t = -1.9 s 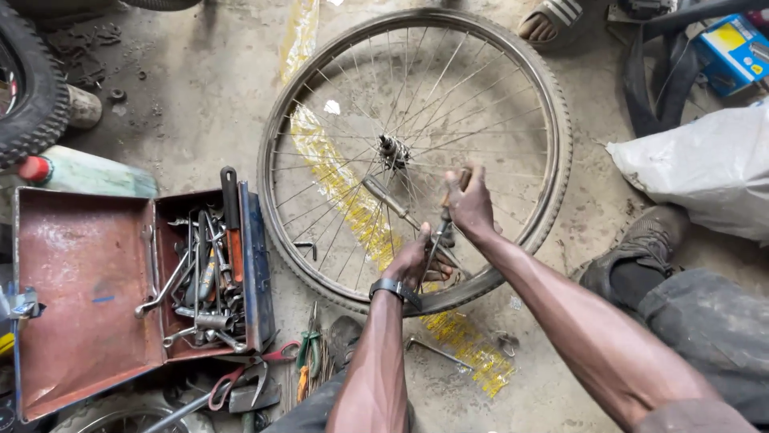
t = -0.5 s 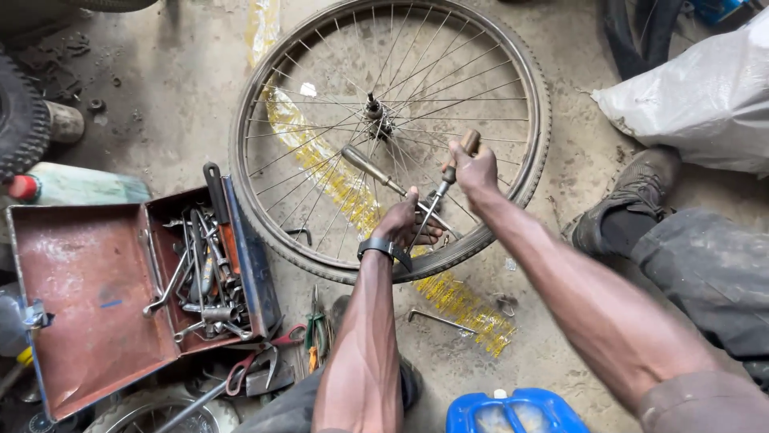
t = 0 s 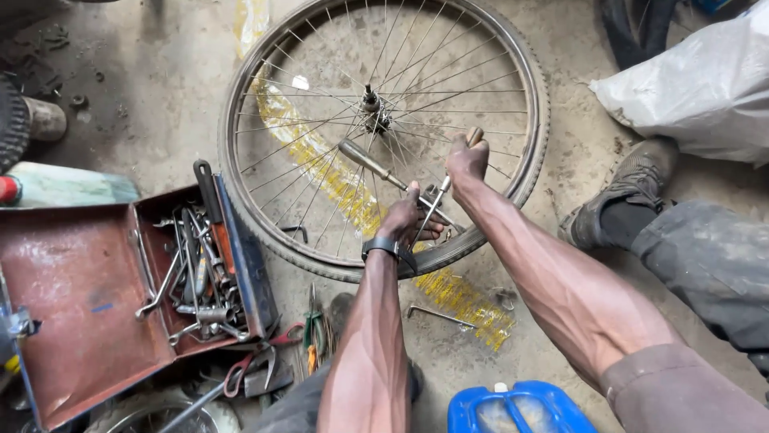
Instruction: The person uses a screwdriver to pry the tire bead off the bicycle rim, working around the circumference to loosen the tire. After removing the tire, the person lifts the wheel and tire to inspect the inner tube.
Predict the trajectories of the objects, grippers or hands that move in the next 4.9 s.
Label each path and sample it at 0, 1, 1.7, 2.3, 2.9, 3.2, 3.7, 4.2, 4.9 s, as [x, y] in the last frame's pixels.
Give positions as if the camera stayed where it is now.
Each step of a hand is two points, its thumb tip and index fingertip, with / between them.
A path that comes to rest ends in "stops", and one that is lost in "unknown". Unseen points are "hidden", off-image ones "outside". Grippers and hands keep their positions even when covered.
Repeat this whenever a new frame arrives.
bicycle wheel with tire: [384, 132] [374, 137] [373, 135] [389, 139] [379, 154] [382, 153] [381, 164] [371, 148] [358, 133]
screwdriver with orange-brown wooden handle: [446, 183] [447, 179] [468, 152] [534, 199] [560, 319] [562, 321] [540, 336] [500, 283] [427, 159]
screwdriver with olive-gray handle: [392, 179] [395, 181] [393, 180] [359, 207] [354, 217] [359, 216] [357, 221] [360, 199] [341, 188]
left hand: [410, 186]/[429, 210] [419, 185]/[443, 204] [421, 187]/[445, 205] [370, 216]/[394, 242] [366, 226]/[393, 244] [369, 227]/[400, 244] [388, 233]/[397, 242] [384, 225]/[400, 242] [361, 208]/[379, 234]
right hand: [459, 137]/[463, 147] [455, 122]/[461, 131] [496, 92]/[486, 108] [581, 159]/[563, 179] [606, 358]/[588, 321] [609, 365]/[590, 328] [564, 360]/[558, 336] [501, 302]/[519, 306] [375, 57]/[387, 81]

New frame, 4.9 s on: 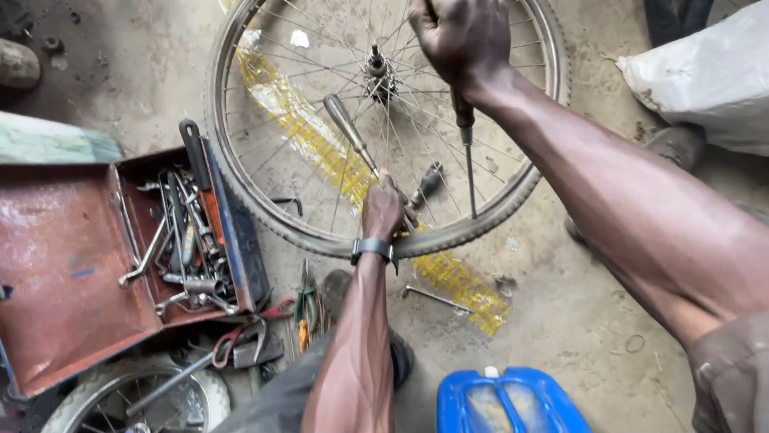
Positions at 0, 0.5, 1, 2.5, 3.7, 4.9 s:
bicycle wheel with tire: [387, 91] [376, 98] [390, 99] [383, 110] [404, 110] [407, 126]
screwdriver with orange-brown wooden handle: [465, 125] [495, 137] [546, 225] [546, 165] [585, 217] [558, 333]
screwdriver with olive-gray handle: [363, 152] [349, 155] [363, 156] [373, 173] [467, 173] [457, 150]
left hand: [382, 174]/[399, 204] [370, 175]/[388, 211] [378, 184]/[400, 216] [408, 201]/[417, 214] [429, 234]/[418, 233] [444, 232]/[431, 235]
right hand: outside/[431, 30] [502, 12]/[499, 47] [538, 222]/[571, 214] [530, 179]/[550, 199] [565, 216]/[558, 229] [573, 368]/[566, 333]

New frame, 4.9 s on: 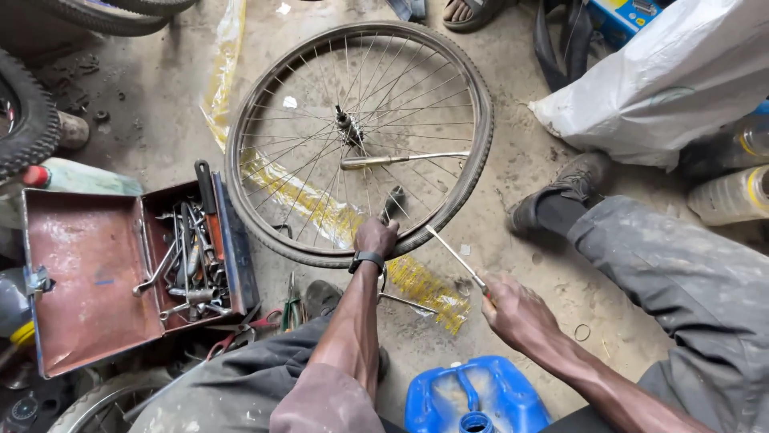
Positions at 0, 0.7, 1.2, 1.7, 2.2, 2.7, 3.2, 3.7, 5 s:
bicycle wheel with tire: [359, 142] [352, 141] [347, 139] [351, 133] [349, 140] [338, 139] [350, 146] [355, 142] [355, 142]
screwdriver with orange-brown wooden handle: [473, 275] [456, 236] [399, 160] [379, 159] [334, 185] [494, 199] [505, 277] [491, 223] [449, 202]
screwdriver with olive-gray handle: [399, 159] [403, 160] [391, 160] [406, 145] [408, 148] [413, 143] [423, 149] [422, 140] [404, 135]
left hand: [395, 223]/[386, 229] [403, 230]/[393, 234] [396, 228]/[387, 239] [407, 215]/[401, 222] [433, 231]/[423, 226] [428, 234]/[428, 230] [431, 245]/[438, 230] [431, 244]/[432, 231] [427, 252]/[426, 235]
right hand: [485, 299]/[481, 276] [466, 246]/[465, 241] [380, 128]/[389, 121] [333, 140]/[346, 136] [303, 191]/[324, 184] [502, 193]/[506, 186] [525, 314]/[523, 275] [503, 232]/[506, 223] [452, 210]/[452, 202]

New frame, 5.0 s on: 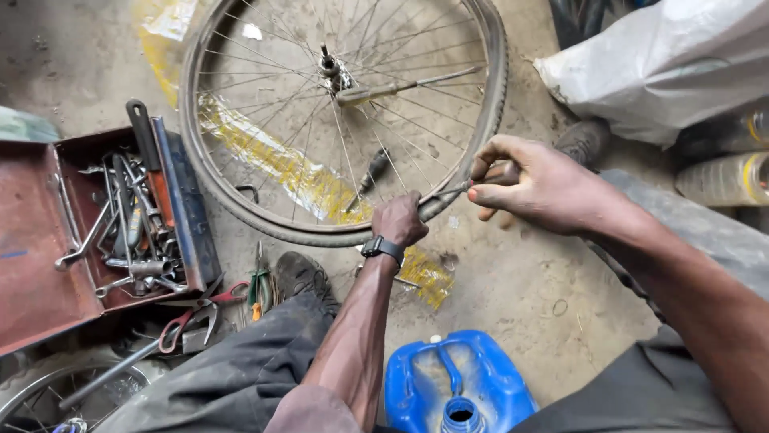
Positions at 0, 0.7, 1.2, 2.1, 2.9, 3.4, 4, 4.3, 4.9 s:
bicycle wheel with tire: [344, 89] [337, 87] [345, 90] [339, 95] [342, 69] [346, 72] [343, 81] [340, 79] [344, 85]
screwdriver with orange-brown wooden handle: [475, 183] [357, 59] [505, 203] [472, 274] [383, 104] [463, 198] [551, 149] [532, 206] [507, 237]
screwdriver with olive-gray handle: [404, 85] [417, 70] [428, 58] [410, 43] [406, 1] [417, 8] [409, 11] [411, 7] [396, 3]
left hand: [420, 224]/[419, 205] [423, 204]/[423, 195] [377, 223]/[387, 194] [388, 223]/[398, 186] [391, 200]/[394, 171] [424, 204]/[411, 184] [401, 180]/[384, 174] [402, 202]/[379, 212] [419, 202]/[380, 217]
right hand: [479, 194]/[476, 182] [328, 7]/outside [533, 211]/[553, 197] [487, 314]/[487, 276] [345, 61]/[354, 54] [433, 181]/[438, 169] [561, 148]/[575, 137] [563, 227]/[576, 208] [536, 274]/[546, 258]

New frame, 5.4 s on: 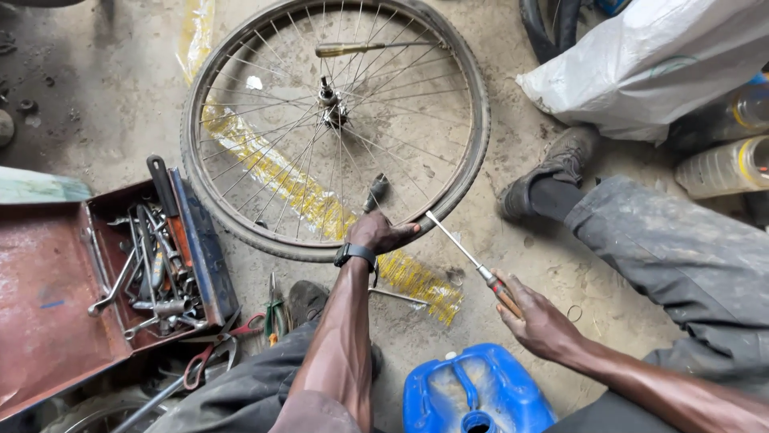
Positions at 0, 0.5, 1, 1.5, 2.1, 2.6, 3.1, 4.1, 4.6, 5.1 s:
bicycle wheel with tire: [336, 123] [338, 104] [331, 106] [342, 112] [333, 107] [338, 110] [339, 112] [335, 118] [340, 113] [348, 114]
screwdriver with orange-brown wooden handle: [483, 272] [402, 116] [374, 132] [414, 133] [480, 151] [509, 196] [501, 227] [472, 212] [386, 138] [440, 213]
screwdriver with olive-gray handle: [374, 47] [369, 19] [367, 25] [376, 29] [376, 28] [369, 28] [362, 26] [357, 31] [352, 26] [370, 28]
left hand: [411, 229]/[390, 234] [415, 228]/[385, 230] [413, 222]/[390, 222] [422, 227]/[383, 205] [405, 236]/[402, 226] [390, 205]/[367, 201] [388, 212]/[374, 193] [411, 230]/[391, 231] [407, 243]/[383, 225] [412, 238]/[399, 223]
right hand: [503, 309]/[499, 272] [388, 100]/[391, 80] [357, 141]/[352, 118] [387, 144]/[384, 129] [486, 155]/[479, 138] [532, 212]/[523, 192] [520, 250]/[518, 219] [481, 217]/[472, 205] [351, 105]/[361, 91] [396, 203]/[405, 193]

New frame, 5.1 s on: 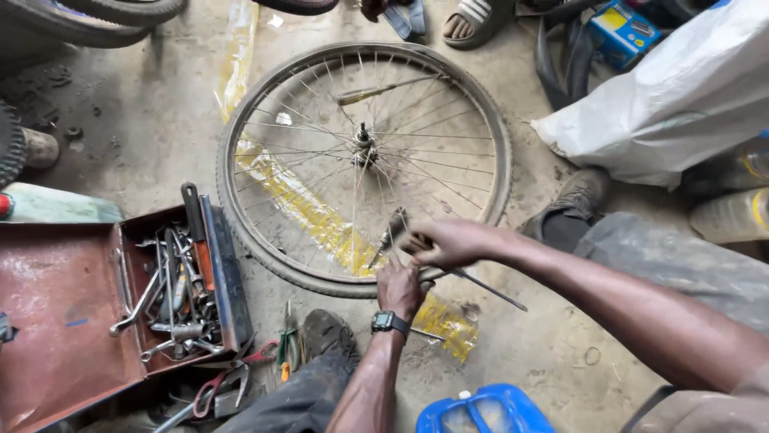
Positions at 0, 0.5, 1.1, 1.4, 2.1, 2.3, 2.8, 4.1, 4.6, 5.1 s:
bicycle wheel with tire: [364, 166] [356, 183] [351, 167] [360, 169] [361, 167] [364, 164] [354, 170] [354, 179] [357, 164] [349, 165]
screwdriver with orange-brown wooden handle: [459, 272] [522, 271] [519, 300] [527, 315] [494, 230] [416, 204] [379, 159] [508, 286] [413, 182] [435, 170]
screwdriver with olive-gray handle: [386, 88] [363, 103] [345, 93] [349, 96] [340, 95] [342, 94] [335, 95] [306, 115] [310, 102] [302, 100]
left hand: [428, 288]/[414, 271] [415, 247]/[396, 243] [388, 263]/[378, 262] [393, 262]/[375, 256] [410, 269]/[390, 260] [414, 266]/[390, 257] [437, 271]/[402, 248] [440, 241]/[425, 229] [432, 235]/[433, 227] [405, 250]/[386, 242]
right hand: [415, 262]/[423, 250] [528, 261]/[523, 244] [558, 335]/[539, 296] [552, 353]/[540, 310] [473, 241]/[479, 235] [386, 188]/[389, 171] [362, 131]/[367, 110] [523, 295]/[519, 270] [377, 152]/[388, 139] [414, 135]/[419, 127]

